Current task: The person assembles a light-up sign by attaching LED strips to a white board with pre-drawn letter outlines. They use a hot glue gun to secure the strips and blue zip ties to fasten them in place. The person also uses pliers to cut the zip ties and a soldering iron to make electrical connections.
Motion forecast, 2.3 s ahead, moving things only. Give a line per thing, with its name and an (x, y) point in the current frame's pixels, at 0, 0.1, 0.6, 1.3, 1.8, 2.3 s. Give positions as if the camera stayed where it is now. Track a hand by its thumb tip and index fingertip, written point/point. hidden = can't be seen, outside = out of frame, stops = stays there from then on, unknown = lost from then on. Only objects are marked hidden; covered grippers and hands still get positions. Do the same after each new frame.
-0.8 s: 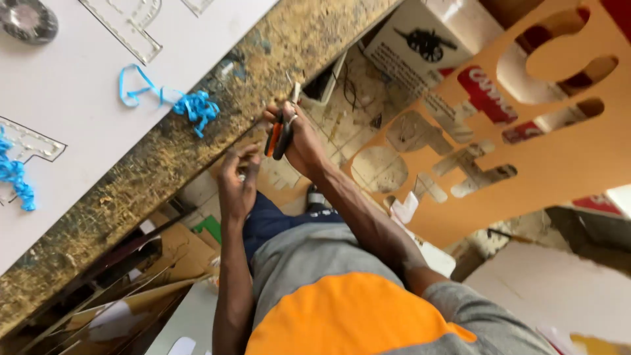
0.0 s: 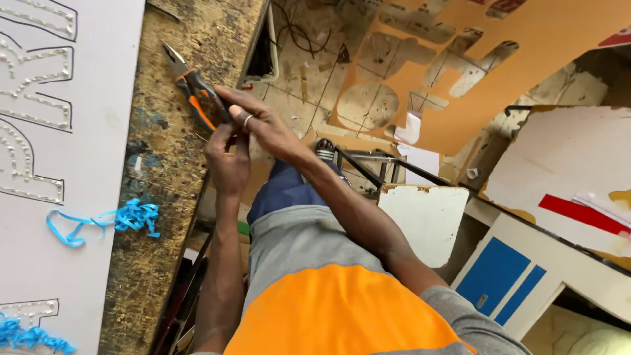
orange and black pliers: (193, 87) (183, 78) (183, 78) hidden hidden hidden
white plastic bin of cables and power tools: (262, 49) (262, 49) (262, 49) (254, 24) (254, 49) (297, 82)
left hand: (240, 128)/(244, 126) (229, 128)/(227, 121) (327, 151)/(329, 149) (271, 95)/(272, 78) (285, 104)/(287, 98) (320, 134)/(322, 130)
right hand: (228, 113)/(214, 91) (222, 125)/(210, 97) (332, 110)/(323, 104) (274, 80)/(280, 78) (286, 93)/(288, 95) (333, 136)/(341, 131)

